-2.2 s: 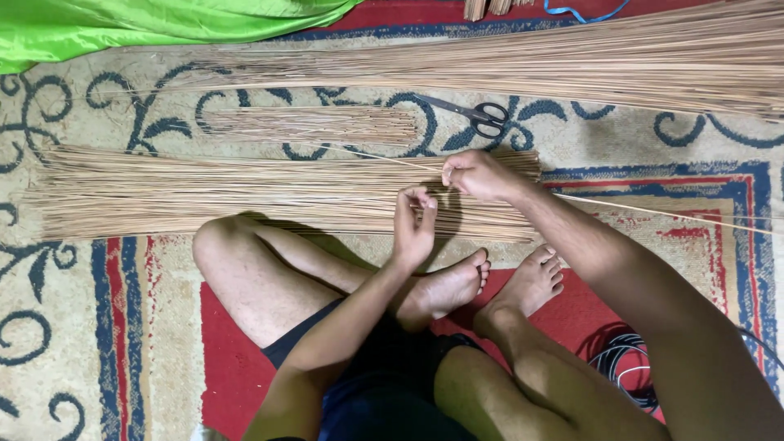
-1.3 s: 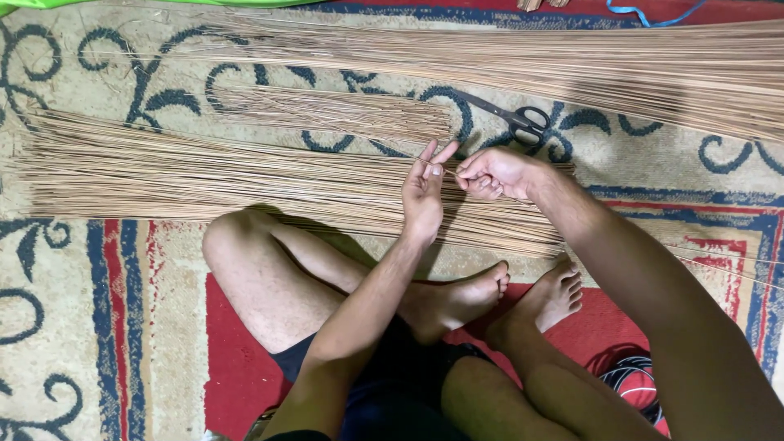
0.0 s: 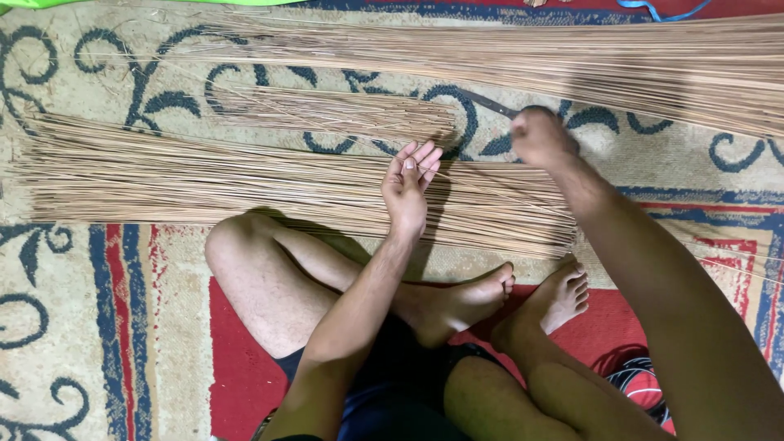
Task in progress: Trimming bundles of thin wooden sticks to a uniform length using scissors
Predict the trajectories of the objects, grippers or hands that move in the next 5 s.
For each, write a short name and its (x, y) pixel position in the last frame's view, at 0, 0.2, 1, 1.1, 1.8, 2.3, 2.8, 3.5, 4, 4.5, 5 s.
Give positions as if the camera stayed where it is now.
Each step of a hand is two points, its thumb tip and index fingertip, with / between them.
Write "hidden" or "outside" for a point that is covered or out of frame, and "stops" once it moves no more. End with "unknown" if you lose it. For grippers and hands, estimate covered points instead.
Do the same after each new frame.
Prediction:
black-handled scissors: (511, 114) (516, 117) (476, 128) (463, 136) (433, 138) (424, 134) (409, 136) (408, 119) (521, 117) stops
few thin wooden sticks: (557, 213) (552, 211) (532, 201) (532, 203) (526, 203) (525, 204) (524, 199) (542, 199) (573, 209) (604, 222) (600, 209)
left hand: (407, 161)/(413, 143) (407, 162)/(414, 145) (413, 151)/(423, 138) (414, 151)/(425, 142) (416, 149)/(429, 147) (414, 149)/(425, 145) (409, 146)/(419, 151) (409, 146)/(414, 132) (402, 149)/(409, 134) (386, 143)/(394, 128) (352, 141)/(307, 138)
right hand: (508, 136)/(506, 131) (536, 139)/(540, 122) (486, 172)/(508, 135) (487, 165)/(497, 143) (458, 156)/(489, 132) (442, 144)/(468, 127) (429, 143)/(448, 125) (436, 124)/(459, 116) (539, 136)/(544, 120) (466, 174)/(461, 180) (481, 181)/(479, 185)

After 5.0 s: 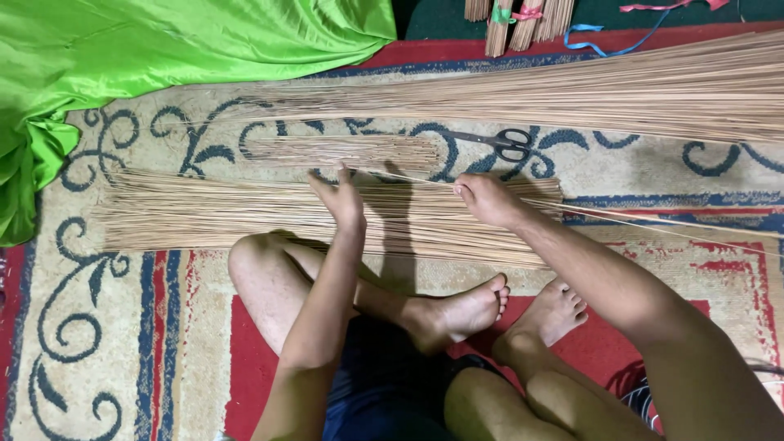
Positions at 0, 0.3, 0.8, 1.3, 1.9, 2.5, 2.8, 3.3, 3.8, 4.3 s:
few thin wooden sticks: (570, 208) (611, 215) (591, 217) (541, 215) (470, 200) (389, 194) (358, 187) (352, 194) stops
left hand: (348, 166)/(314, 167) (423, 198)/(438, 182) (377, 194)/(375, 195) (434, 209)/(441, 207) (415, 206)/(423, 206) (383, 205)/(387, 205) (382, 193)/(384, 194) (387, 200)/(387, 199) (390, 202)/(386, 200) (394, 203)/(390, 194)
right hand: (461, 193)/(460, 198) (449, 194)/(449, 199) (500, 212)/(495, 211) (472, 212)/(464, 211) (490, 210)/(486, 207) (524, 211)/(517, 206) (564, 200)/(555, 197) (547, 204)/(541, 202) (543, 206)/(542, 200) (561, 186)/(555, 187)

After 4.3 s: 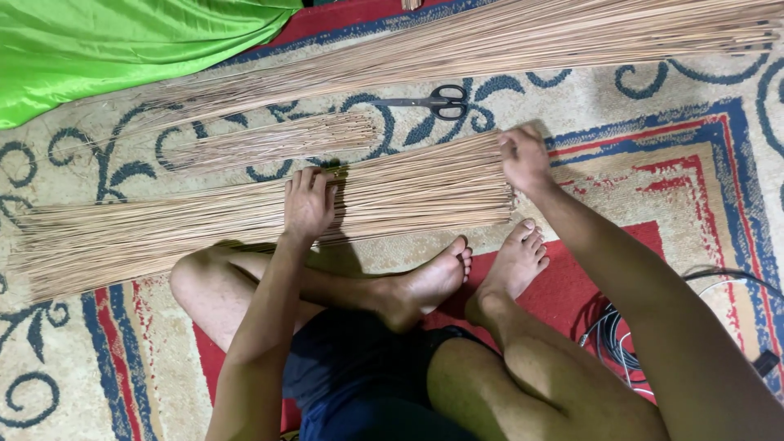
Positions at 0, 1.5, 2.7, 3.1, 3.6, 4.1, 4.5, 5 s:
few thin wooden sticks: hidden hidden hidden hidden (333, 90) (352, 113) (381, 147) (374, 163)
left hand: (336, 189)/(330, 181) (277, 144)/(267, 133) (265, 128)/(248, 115) (316, 154)/(303, 149) (284, 98)/(286, 97) (297, 143)/(298, 144) (324, 163)/(322, 157) (356, 172)/(352, 174)
right hand: (501, 139)/(497, 141) (372, 127)/(377, 113) (320, 123)/(328, 113) (328, 103)/(335, 95) (333, 106)/(339, 97) (351, 134)/(351, 130) (400, 146)/(400, 146) (429, 156)/(430, 154)

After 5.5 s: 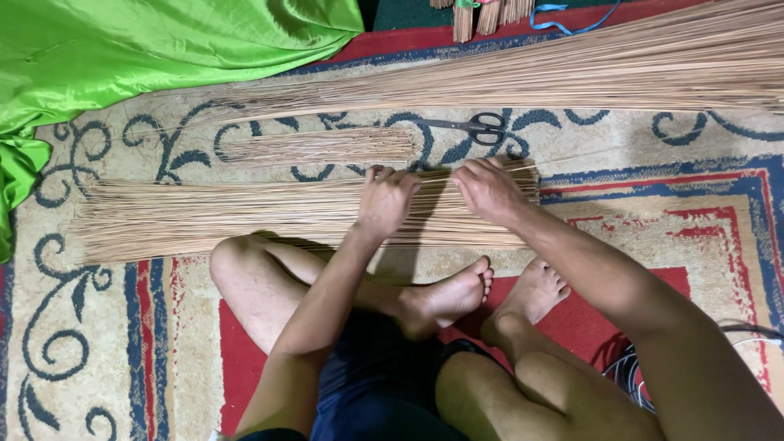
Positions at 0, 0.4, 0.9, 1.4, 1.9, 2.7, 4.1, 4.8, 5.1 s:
few thin wooden sticks: (423, 179) (425, 181) (401, 188) (345, 184) (310, 187) (286, 189) stops
left hand: (417, 189)/(415, 188) (399, 186)/(395, 189) (422, 194)/(420, 196) (386, 187)/(382, 188) (428, 192)/(429, 193) (445, 180)/(445, 181) (445, 197)/(447, 193) (444, 190)/(446, 189) (441, 181)/(445, 182)
right hand: (460, 182)/(461, 182) (481, 182)/(482, 180) (470, 192)/(471, 191) (500, 182)/(502, 180) (457, 194)/(454, 192) (498, 171)/(491, 170) (520, 191)/(522, 190) (524, 190)/(523, 185) (532, 169)/(533, 160)

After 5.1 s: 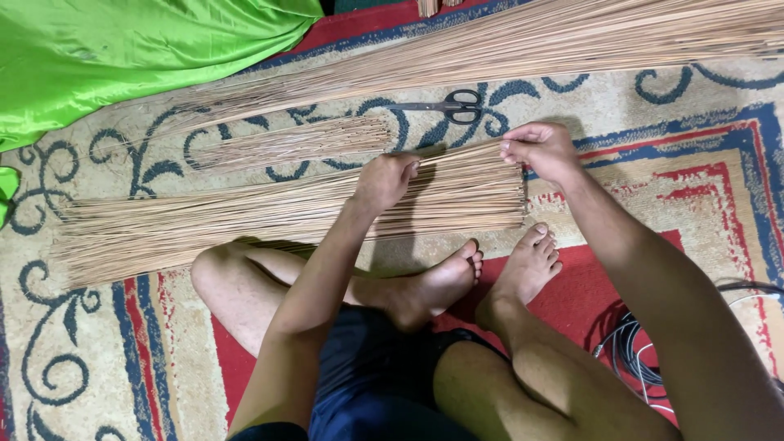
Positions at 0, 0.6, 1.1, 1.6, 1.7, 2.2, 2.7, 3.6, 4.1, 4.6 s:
few thin wooden sticks: (251, 190) (260, 210) (260, 201) (242, 184) (242, 177) (262, 172) (280, 166) (373, 172) (439, 162) (494, 161)
left hand: (416, 167)/(420, 168) (417, 161)/(416, 167) (423, 156)/(424, 161) (419, 155)/(422, 160) (420, 159)/(422, 165) (425, 171)/(427, 177) (390, 170)/(393, 173) (412, 177)/(417, 176) (381, 178)/(385, 175) (392, 184)/(398, 178)
right hand: (507, 146)/(508, 135) (502, 126)/(519, 103) (506, 127)/(520, 110) (500, 133)/(518, 110) (494, 135)/(508, 102) (450, 174)/(449, 173) (480, 169)/(473, 167) (448, 176)/(440, 177) (485, 163)/(485, 167) (483, 172)/(475, 169)

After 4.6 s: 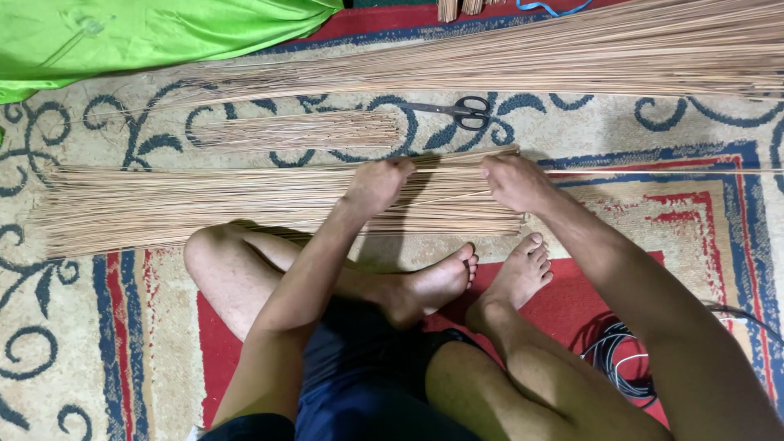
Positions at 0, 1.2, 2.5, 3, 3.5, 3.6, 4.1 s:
black-handled scissors: (452, 110) (452, 110) (452, 110) (454, 121) (410, 107) (392, 109) (377, 123)
few thin wooden sticks: (502, 170) (529, 194) (502, 183) (481, 191) (468, 186) stops
left hand: (400, 183)/(406, 177) (417, 187)/(420, 189) (361, 159)/(365, 147) (364, 152)/(371, 141) (365, 145)/(371, 134) (364, 146)/(371, 135) (371, 148)/(380, 142)
right hand: (490, 180)/(483, 176) (447, 188)/(448, 195) (430, 155)/(431, 159) (462, 137)/(471, 124) (426, 137)/(440, 114) (411, 133)/(425, 113) (400, 125)/(412, 105)

